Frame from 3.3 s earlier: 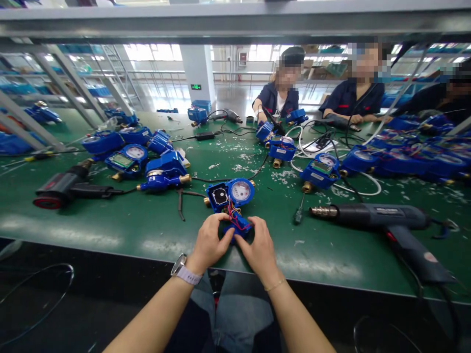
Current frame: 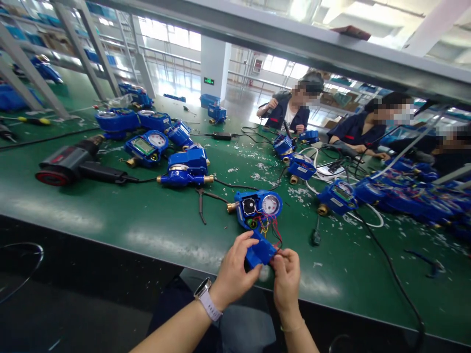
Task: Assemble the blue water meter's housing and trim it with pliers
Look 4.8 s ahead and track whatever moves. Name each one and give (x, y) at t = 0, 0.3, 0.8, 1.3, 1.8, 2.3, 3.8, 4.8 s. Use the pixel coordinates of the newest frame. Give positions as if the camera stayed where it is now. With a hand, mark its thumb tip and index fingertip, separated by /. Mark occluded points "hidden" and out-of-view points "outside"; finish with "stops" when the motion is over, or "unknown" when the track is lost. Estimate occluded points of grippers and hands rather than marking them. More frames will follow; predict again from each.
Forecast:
dark-handled cutting pliers: (204, 199) (204, 199) (204, 199) (204, 199) (202, 198) (193, 203) (295, 286) (279, 266)
left hand: (256, 264)/(258, 242) (255, 266)/(253, 239) (258, 259)/(255, 241) (255, 251)/(256, 243) (197, 212)/(196, 199) (175, 219)/(172, 200) (255, 257)/(248, 251) (258, 251)/(252, 243)
right hand: (277, 251)/(281, 252) (272, 250)/(275, 249) (269, 251)/(270, 245) (270, 251)/(265, 243) (268, 254)/(266, 244) (265, 286)/(270, 268) (291, 296)/(291, 276) (283, 273)/(287, 257)

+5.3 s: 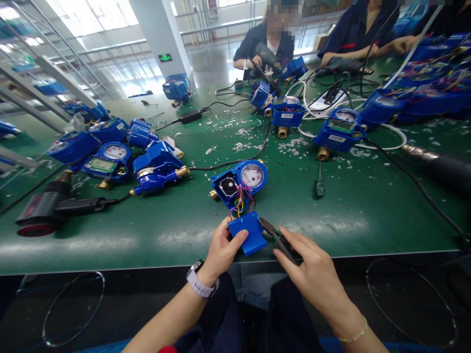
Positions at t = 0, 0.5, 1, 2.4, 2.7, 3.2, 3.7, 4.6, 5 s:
dark-handled cutting pliers: (278, 238) (277, 238) (271, 237) (283, 247) (283, 247) (275, 239) (278, 231) (280, 229) (276, 226)
left hand: (249, 229)/(244, 223) (248, 230)/(243, 225) (246, 230)/(240, 224) (248, 231)/(241, 229) (248, 231)/(241, 228) (247, 233)/(242, 226) (249, 234)/(244, 231) stops
right hand: (280, 248)/(279, 229) (281, 245)/(283, 225) (273, 244)/(276, 226) (289, 256)/(271, 247) (280, 258)/(275, 233) (277, 248)/(274, 227) (290, 238)/(283, 220) (302, 229)/(282, 214) (299, 228)/(274, 218)

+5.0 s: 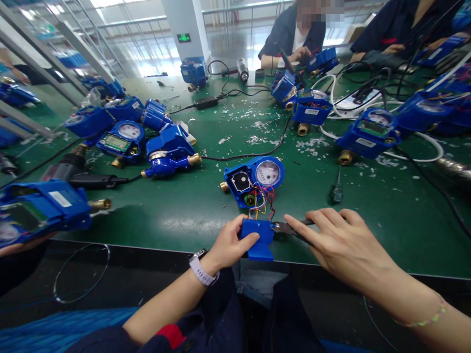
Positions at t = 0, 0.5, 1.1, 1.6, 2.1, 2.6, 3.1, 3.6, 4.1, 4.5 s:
dark-handled cutting pliers: (291, 228) (291, 232) (305, 238) (280, 228) (278, 230) (276, 227) (281, 226) (283, 232) (282, 234) (280, 235)
right hand: (313, 232)/(287, 219) (313, 234)/(288, 221) (313, 245)/(296, 223) (299, 232)/(276, 219) (300, 230)/(274, 217) (300, 227)/(273, 216) (295, 231)/(281, 214) (300, 235)/(280, 220) (296, 240)/(280, 220) (292, 245)/(278, 225)

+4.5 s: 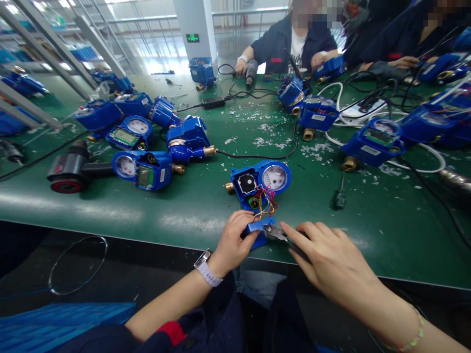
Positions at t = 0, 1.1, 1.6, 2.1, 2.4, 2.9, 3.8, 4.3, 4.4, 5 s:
dark-handled cutting pliers: (283, 236) hidden hidden (319, 242) (300, 250) (290, 248) (286, 239) (285, 237) (284, 237) (284, 241)

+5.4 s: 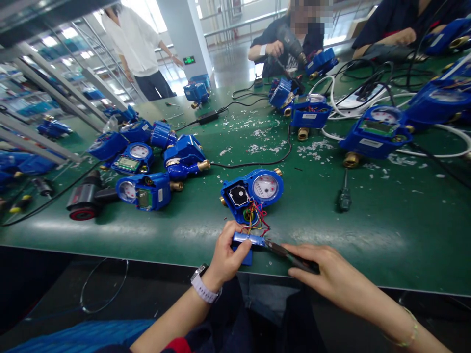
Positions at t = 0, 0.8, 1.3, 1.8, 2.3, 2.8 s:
dark-handled cutting pliers: (286, 255) (286, 259) (276, 257) (280, 254) (275, 254) (275, 255)
left hand: (248, 239)/(245, 241) (241, 230)/(245, 227) (242, 232)/(245, 226) stops
right hand: (291, 266)/(278, 246) (293, 267)/(285, 246) (284, 263)/(276, 242) (283, 263)/(276, 242) (280, 260)/(274, 239) (279, 263)/(275, 241)

